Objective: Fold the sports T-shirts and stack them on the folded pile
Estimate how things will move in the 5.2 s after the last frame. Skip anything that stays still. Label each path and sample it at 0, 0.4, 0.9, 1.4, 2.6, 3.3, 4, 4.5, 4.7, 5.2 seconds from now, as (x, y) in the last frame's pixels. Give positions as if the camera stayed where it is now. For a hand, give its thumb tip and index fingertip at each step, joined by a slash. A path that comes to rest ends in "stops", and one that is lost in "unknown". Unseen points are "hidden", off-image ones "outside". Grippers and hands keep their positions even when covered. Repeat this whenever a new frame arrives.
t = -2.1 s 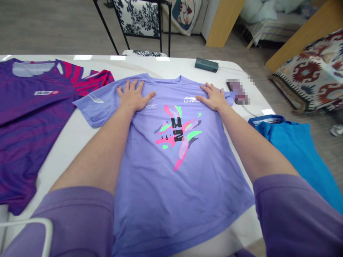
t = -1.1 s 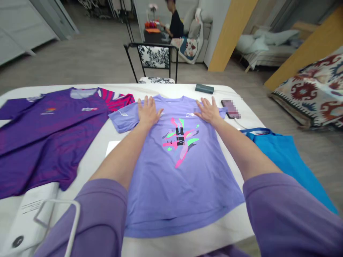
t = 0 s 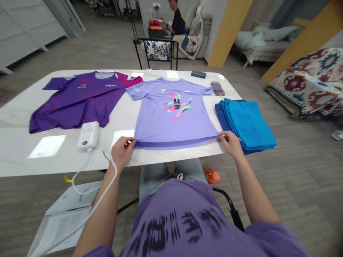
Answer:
lavender T-shirt with colorful print: (175, 113) (175, 114) (176, 120) (176, 122) (184, 123) (180, 125) (182, 126) (184, 126) (185, 125) (186, 124)
left hand: (136, 141)/(136, 140) (132, 149)/(132, 148) (133, 157)/(135, 154) (135, 147)/(130, 149) (174, 151)/(173, 149) (168, 149)/(170, 131) (169, 150)/(170, 131) (170, 150)/(172, 132) (170, 151)/(172, 132) (174, 148)/(174, 136)
right hand: (220, 137)/(219, 136) (225, 143)/(222, 142) (222, 148)/(220, 143) (149, 102)/(151, 103) (178, 82)/(180, 82) (155, 82)/(156, 83) (166, 81)/(170, 82) (183, 89)/(183, 87) (183, 90)/(186, 86) (178, 107)/(175, 102)

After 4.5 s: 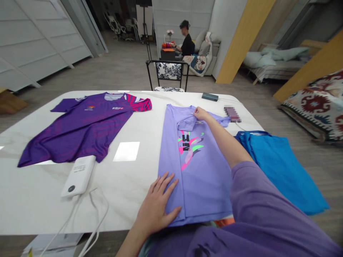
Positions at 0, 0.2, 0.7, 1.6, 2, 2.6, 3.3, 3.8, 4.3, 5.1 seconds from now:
lavender T-shirt with colorful print: (193, 158) (195, 159) (197, 161) (186, 161) (184, 161) (174, 159) (174, 160) (173, 160) (175, 158) (173, 161)
left hand: (176, 207)/(179, 181) (176, 209)/(180, 182) (182, 207)/(182, 185) (233, 225)/(229, 205) (236, 215)/(237, 214) (185, 217)/(193, 215) (171, 196)/(168, 193) (170, 183)/(169, 187) (162, 185)/(160, 191) (177, 125)/(175, 126)
right hand: (194, 116)/(193, 114) (193, 118)/(197, 113) (188, 139)/(185, 132) (224, 124)/(232, 120) (224, 118)/(227, 114) (193, 98)/(193, 94) (191, 113)/(190, 113) (190, 114)/(190, 113) (188, 109)/(188, 107) (178, 112)/(178, 111)

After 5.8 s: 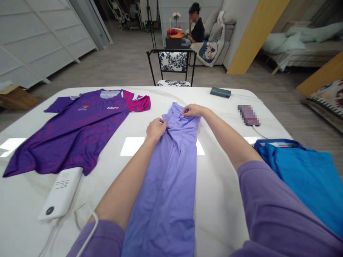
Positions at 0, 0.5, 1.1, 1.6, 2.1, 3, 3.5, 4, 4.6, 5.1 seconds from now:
lavender T-shirt with colorful print: (171, 171) (171, 172) (171, 172) (171, 175) (171, 176) (174, 175) (174, 183) (168, 198) (176, 214) outside
left hand: (166, 123)/(164, 125) (162, 123)/(161, 125) (161, 119)/(161, 120) (177, 133)/(171, 136) (178, 139)/(174, 141) (174, 167)/(168, 166) (164, 191)/(160, 185) (154, 236)/(151, 209) outside outside/(132, 241)
right hand: (182, 117)/(183, 116) (185, 104)/(184, 105) (186, 118)/(187, 117) (189, 112)/(189, 112) (193, 110)/(195, 110) (196, 110)/(198, 109) (184, 229)/(186, 209) outside outside outside

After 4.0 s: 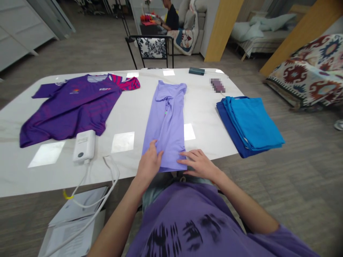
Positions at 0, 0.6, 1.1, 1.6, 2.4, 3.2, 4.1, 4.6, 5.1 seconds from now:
lavender T-shirt with colorful print: (167, 124) (173, 132) (174, 133) (173, 131) (170, 128) (294, 109) (268, 117) (257, 120) (257, 120)
dark purple jersey with pink-striped sleeve: (75, 107) (75, 107) (75, 107) (75, 107) (75, 107) (75, 107) (75, 107) (80, 106) (99, 111)
left hand: (161, 151)/(156, 141) (153, 180)/(165, 173) (149, 121)/(152, 122) (168, 114)/(165, 106) (162, 106)/(158, 105) (340, 45)/(332, 24) (216, 123)/(204, 109) (121, 124)/(107, 122) (141, 125)/(136, 122)
right hand: (185, 172)/(178, 161) (201, 172)/(195, 172) (205, 116)/(203, 114) (172, 113)/(172, 105) (179, 105)/(181, 104) outside unknown

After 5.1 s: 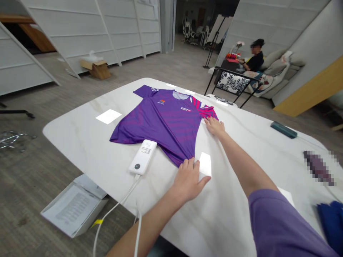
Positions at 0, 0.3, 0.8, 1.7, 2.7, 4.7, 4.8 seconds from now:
dark purple jersey with pink-striped sleeve: (166, 123) (197, 143) (257, 199) (273, 232) (234, 184) (273, 215) (274, 213)
left hand: (210, 178)/(200, 163) (271, 242)/(244, 201) outside (208, 197)/(210, 176) (216, 139)/(204, 127) outside (230, 245)/(237, 242)
right hand: (206, 120)/(208, 119) (240, 140)/(239, 137) (286, 176)/(288, 166) (306, 246)/(295, 212) (273, 153)/(293, 153) (267, 149)/(268, 145) (263, 147)/(265, 142)

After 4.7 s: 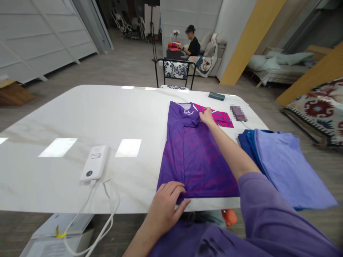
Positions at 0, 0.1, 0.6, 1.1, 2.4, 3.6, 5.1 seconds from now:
dark purple jersey with pink-striped sleeve: (197, 151) (198, 151) (189, 150) (190, 149) (186, 151) (178, 154) (183, 157)
left hand: (186, 197)/(186, 194) (178, 185)/(184, 181) (175, 184)/(181, 163) (171, 184)/(172, 162) (223, 191)/(229, 185) (161, 215)/(165, 187) (167, 132)/(159, 131)
right hand: (201, 112)/(203, 109) (199, 112)/(200, 108) (171, 103)/(173, 103) (181, 102)/(184, 101) (216, 105)/(216, 98) (200, 219)/(193, 186) (194, 130)/(199, 128)

